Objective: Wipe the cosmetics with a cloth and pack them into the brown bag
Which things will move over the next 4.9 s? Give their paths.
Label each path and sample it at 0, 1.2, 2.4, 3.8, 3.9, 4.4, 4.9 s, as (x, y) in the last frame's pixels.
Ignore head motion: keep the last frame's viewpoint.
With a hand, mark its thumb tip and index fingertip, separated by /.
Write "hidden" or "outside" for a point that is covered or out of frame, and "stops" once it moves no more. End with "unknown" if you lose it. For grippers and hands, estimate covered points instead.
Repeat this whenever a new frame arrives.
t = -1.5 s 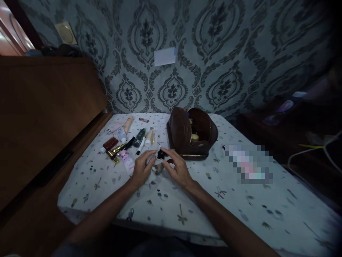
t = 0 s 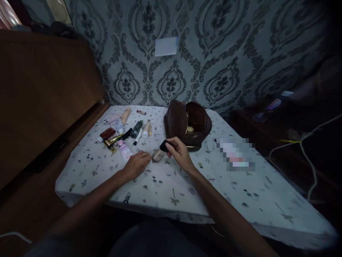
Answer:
white wiping cloth: (149, 159) (151, 154) (149, 155) (161, 152) (161, 150) (159, 159) (149, 156)
left hand: (150, 159)/(152, 164) (152, 153)/(153, 155) (148, 153)/(150, 155) (159, 153)/(163, 151) (159, 156)/(163, 155) (156, 163)/(159, 166) (153, 154)/(154, 153)
right hand: (166, 144)/(166, 144) (164, 147)/(165, 142) (154, 155)/(155, 150) (162, 149)/(160, 151) (162, 147)/(159, 148) (162, 146)/(159, 145) (167, 144)/(164, 143)

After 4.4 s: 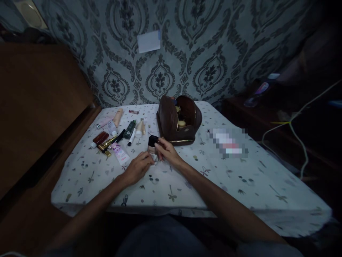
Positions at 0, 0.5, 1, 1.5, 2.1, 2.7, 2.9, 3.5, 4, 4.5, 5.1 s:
foundation bottle with black cap: (153, 146) (156, 146) (154, 144) (157, 145) (157, 145) (154, 145) (152, 147) (153, 151) (154, 146) (161, 143) (200, 101)
white wiping cloth: (153, 158) (143, 156) (144, 161) (146, 160) (146, 161) (149, 160) (148, 158) (152, 146) (148, 150) (151, 152) (184, 141)
left hand: (150, 163)/(154, 165) (147, 153)/(148, 152) (146, 149)/(150, 154) (146, 148)/(150, 154) (149, 152)/(150, 161) (149, 152)/(147, 160) (148, 148)/(147, 156) (152, 145)/(156, 140) (151, 154)/(153, 156) (152, 157)/(152, 155) (183, 142)/(184, 130)
right hand: (154, 144)/(152, 143) (158, 142)/(156, 141) (157, 146)/(156, 140) (157, 144)/(158, 138) (154, 147)/(157, 142) (150, 153)/(155, 148) (149, 155)/(157, 152) (150, 158)/(152, 153) (151, 153)/(153, 149) (155, 146)/(159, 142) (197, 104)/(201, 100)

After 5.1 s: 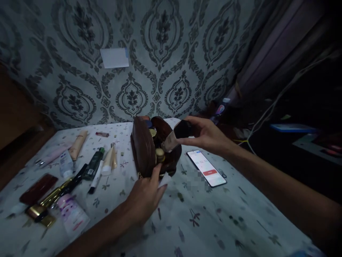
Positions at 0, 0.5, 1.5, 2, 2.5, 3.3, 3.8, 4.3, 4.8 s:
foundation bottle with black cap: (177, 135) (168, 140) (168, 142) hidden hidden hidden hidden hidden hidden
white wiping cloth: (164, 181) (163, 183) (161, 184) (159, 184) (108, 188) (80, 176) (31, 201) outside (27, 247)
dark red bottle with white cap: (37, 190) (37, 190) (37, 190) (37, 190) (37, 190) (37, 190) (42, 194) (47, 199) (53, 205)
left hand: (163, 185)/(161, 163) (157, 188)/(163, 168) (155, 189)/(163, 167) (154, 190)/(159, 163) (101, 195)/(109, 191) (72, 182)/(79, 177) (47, 183)/(43, 172) outside (38, 186)/(46, 188)
right hand: (175, 141)/(178, 132) (169, 145)/(162, 141) (170, 141)/(169, 142) (169, 142)/(165, 140) (137, 184)/(135, 187) (92, 218)/(86, 223) (93, 219)/(87, 224) (94, 220)/(89, 224) (89, 225)/(85, 216)

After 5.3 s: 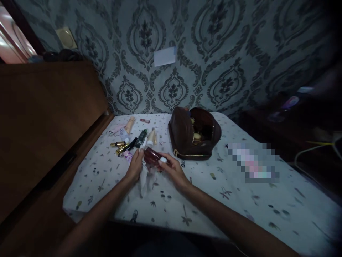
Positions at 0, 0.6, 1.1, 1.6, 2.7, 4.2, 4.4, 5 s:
white wiping cloth: (145, 178) (160, 151) (153, 154) (144, 152) (147, 152) (158, 156) (157, 156) (149, 154)
dark red bottle with white cap: (154, 157) (161, 160) (159, 160) (156, 157) (159, 158) stops
left hand: (143, 149)/(148, 152) (160, 159)/(164, 151) (154, 157)/(155, 150) (148, 155)/(151, 150) (148, 156)/(151, 149) (153, 166)/(161, 153) (152, 165)/(160, 154) (147, 159)/(151, 151)
right hand: (158, 162)/(157, 154) (162, 164)/(166, 158) (162, 163)/(165, 159) (165, 162)/(162, 154) (165, 159)/(163, 154) (164, 160)/(164, 157) (164, 159)/(166, 159) (165, 159)/(164, 154)

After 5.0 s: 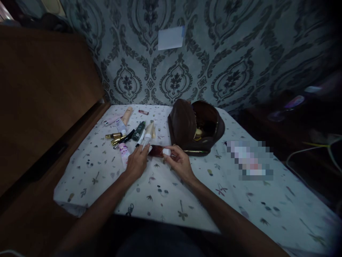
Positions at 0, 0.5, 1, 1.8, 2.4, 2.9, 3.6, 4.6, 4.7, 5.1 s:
white wiping cloth: (146, 147) (156, 152) (160, 151) (148, 159) (145, 171) (151, 162) (159, 149) (197, 153) stops
dark red bottle with white cap: (158, 151) (162, 153) (163, 153) (158, 152) (154, 151) (160, 151) (172, 155) (214, 128) (209, 127) (209, 120)
left hand: (145, 153)/(149, 144) (154, 157)/(156, 150) (155, 157)/(159, 146) (150, 141)/(155, 147) (150, 143)/(156, 151) unknown
right hand: (164, 154)/(163, 149) (166, 151)/(169, 154) (166, 150)/(168, 153) (167, 150)/(167, 154) (165, 153)/(164, 151) (166, 153)/(166, 151) (173, 155)/(173, 153) (221, 119)/(228, 121) (216, 117)/(222, 118) (209, 120)/(214, 122)

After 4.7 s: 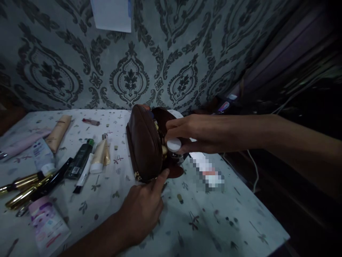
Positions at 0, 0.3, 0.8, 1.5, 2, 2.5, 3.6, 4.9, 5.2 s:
white wiping cloth: (164, 188) (163, 189) hidden hidden hidden hidden hidden (158, 195) (158, 195)
dark red bottle with white cap: (173, 150) (175, 148) (173, 151) (178, 150) (174, 151) (174, 152) (174, 152) (186, 149) hidden
right hand: (179, 138)/(185, 136) (175, 151)/(180, 150) (176, 146)/(178, 151) (179, 150)/(175, 150) (177, 146)/(174, 147) (171, 146)/(172, 149) (178, 154)/(165, 142) (187, 157)/(185, 157) (172, 162)/(168, 155)

